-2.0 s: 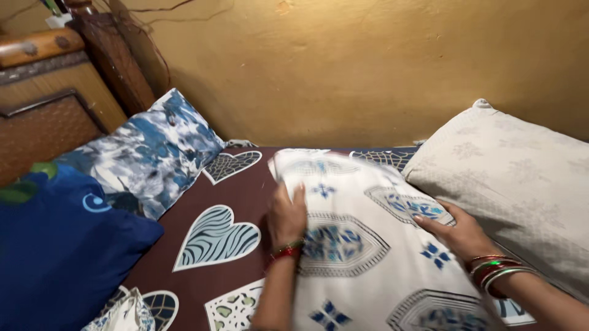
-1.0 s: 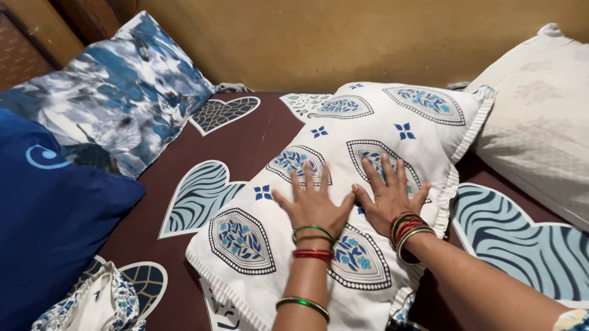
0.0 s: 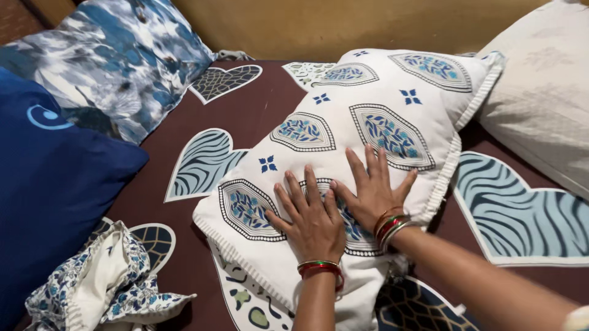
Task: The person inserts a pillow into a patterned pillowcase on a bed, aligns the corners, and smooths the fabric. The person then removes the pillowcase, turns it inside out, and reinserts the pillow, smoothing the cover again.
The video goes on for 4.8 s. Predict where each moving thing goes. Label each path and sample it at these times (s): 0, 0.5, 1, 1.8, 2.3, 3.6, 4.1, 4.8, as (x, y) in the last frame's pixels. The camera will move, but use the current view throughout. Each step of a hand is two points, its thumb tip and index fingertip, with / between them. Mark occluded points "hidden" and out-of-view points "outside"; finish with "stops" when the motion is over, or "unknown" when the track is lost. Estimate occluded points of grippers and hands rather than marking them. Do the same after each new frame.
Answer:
pillow in white and blue patterned pillowcase: (350, 170) (345, 171) (345, 167) (344, 163) (354, 157) (382, 121) (383, 125) (399, 190)
left hand: (332, 194)/(308, 169) (339, 199)/(296, 179) (335, 180)/(309, 151) (313, 166)/(276, 148) (274, 181)/(232, 201) (328, 169)/(319, 49) (403, 228)/(441, 176) (515, 258)/(519, 247)
right hand: (335, 186)/(352, 152) (342, 235)/(363, 183) (340, 254)/(362, 190) (360, 183)/(369, 148) (371, 208)/(386, 173) (440, 33)/outside (458, 48)/(436, 27) (430, 181)/(434, 154)

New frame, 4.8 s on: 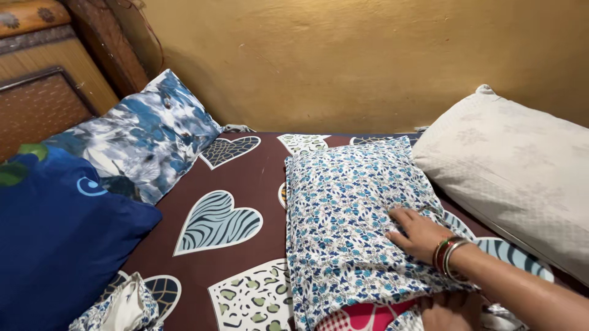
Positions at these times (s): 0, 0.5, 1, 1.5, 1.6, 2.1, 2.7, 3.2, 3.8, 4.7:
pillow in white and blue patterned pillowcase: (366, 241) (377, 250) (377, 248) (379, 231) (374, 232) (364, 226) (374, 231) (383, 249) (385, 254) (387, 245)
left hand: (456, 293)/(459, 285) (380, 299)/(366, 258) (403, 300)/(378, 284) (398, 290)/(389, 300) (404, 286)/(394, 298) (378, 256)/(375, 243) (393, 268)/(381, 257) (386, 256)/(384, 233) (376, 296)/(383, 287) (427, 291)/(398, 272)
right hand: (387, 233)/(391, 211) (416, 293)/(405, 237) (440, 268)/(433, 261) (463, 287)/(471, 287) (457, 276)/(460, 272) (416, 253)/(401, 241) (432, 235)/(407, 220) (426, 274)/(415, 244) (395, 244)/(392, 235) (429, 247)/(427, 243)

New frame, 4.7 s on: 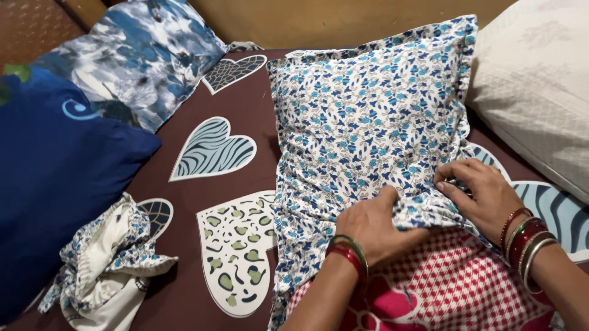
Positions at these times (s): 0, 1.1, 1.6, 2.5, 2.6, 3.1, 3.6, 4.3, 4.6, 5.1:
pillow in white and blue patterned pillowcase: (387, 179) (388, 161) (384, 162) (396, 161) (399, 148) (380, 156) (387, 121) (391, 118) (390, 124) (391, 137)
left hand: (421, 234)/(392, 211) (347, 126)/(337, 111) (303, 147)/(296, 159) (281, 117)/(284, 123) (274, 114)/(280, 125) (337, 141)/(307, 126) (289, 85)/(285, 87) (378, 176)/(351, 135) (315, 174)/(315, 153) (302, 210)/(299, 212)
right hand: (440, 185)/(440, 180) (435, 173)/(431, 167) (422, 177)/(419, 141) (454, 167)/(479, 108) (447, 163)/(477, 102) (439, 221)/(446, 158) (452, 172)/(481, 108) (449, 170)/(444, 156) (452, 188)/(447, 179) (494, 202)/(482, 187)

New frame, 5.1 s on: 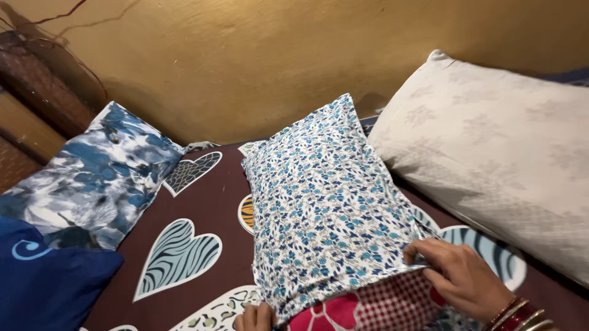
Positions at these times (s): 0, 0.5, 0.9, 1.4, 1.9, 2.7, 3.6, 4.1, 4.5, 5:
pillow in white and blue patterned pillowcase: (331, 221) (341, 233) (335, 228) (342, 230) (343, 229) (334, 235) (326, 238) (323, 239) (328, 239) (330, 237)
left hand: (272, 310)/(269, 314) (300, 318)/(289, 301) (352, 302)/(330, 261) (351, 291)/(337, 296) (358, 285)/(359, 264) (301, 305)/(299, 278) outside/(249, 312) (245, 330)/(241, 307) (295, 318)/(291, 314) (425, 324)/(403, 308)
right hand: (423, 270)/(411, 257) (436, 296)/(440, 245) (427, 293)/(422, 241) (426, 271)/(425, 259) (448, 272)/(451, 273) (403, 283)/(400, 276) (420, 306)/(403, 263) (403, 296)/(382, 261) (420, 281)/(394, 254) (419, 281)/(398, 259)

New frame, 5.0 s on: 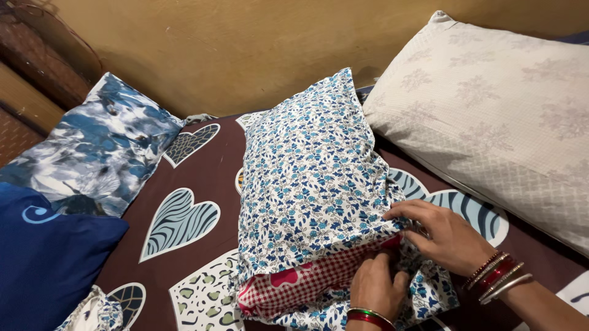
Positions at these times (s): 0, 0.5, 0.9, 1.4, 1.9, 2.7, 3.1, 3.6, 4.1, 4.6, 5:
pillow in white and blue patterned pillowcase: (318, 198) (318, 200) (318, 200) (320, 200) (314, 206) (319, 204) (331, 205) (327, 201) stops
left hand: (405, 277)/(386, 263) (393, 276)/(379, 266) (303, 314)/(299, 313) (274, 308)/(270, 291) (260, 308)/(260, 294) (262, 273)/(250, 274) (286, 273)/(269, 272) (294, 264)/(289, 264) (341, 264)/(325, 243) (280, 277)/(269, 283) (277, 274)/(272, 291)
right hand: (400, 236)/(381, 217) (379, 255)/(388, 264) (380, 242)/(392, 249) (373, 264)/(375, 255) (367, 250)/(357, 228) (382, 232)/(390, 214) (403, 202)/(401, 169) (367, 257)/(354, 231) (372, 229)/(370, 221) (405, 199)/(413, 202) (402, 192)/(409, 195)

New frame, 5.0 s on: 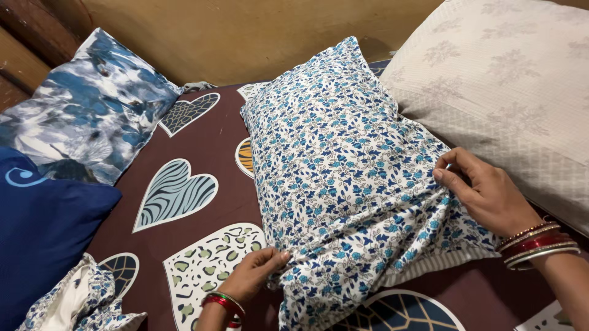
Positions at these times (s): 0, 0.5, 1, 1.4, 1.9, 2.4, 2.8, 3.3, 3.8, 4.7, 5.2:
pillow in white and blue patterned pillowcase: (345, 175) (349, 178) (352, 182) (355, 179) (352, 173) (351, 169) (354, 170) (353, 167) (357, 175) (350, 172) (344, 154)
left hand: (286, 253)/(280, 270) (273, 250)/(270, 264) (273, 259)/(257, 261) (281, 288)/(263, 251) (365, 227)/(354, 224) (399, 223)/(390, 209) (363, 216)/(351, 228) (294, 224)/(277, 235) (278, 239)/(271, 234) (283, 197)/(264, 200) (320, 137)/(288, 119)
right hand: (432, 172)/(438, 176) (451, 186)/(455, 174) (463, 199)/(476, 198) (483, 200)/(489, 195) (436, 197)/(433, 187) (399, 208)/(390, 203) (443, 179)/(450, 189) (441, 182)/(445, 187) (448, 170)/(453, 150) (419, 186)/(428, 158) (412, 187)/(416, 152)

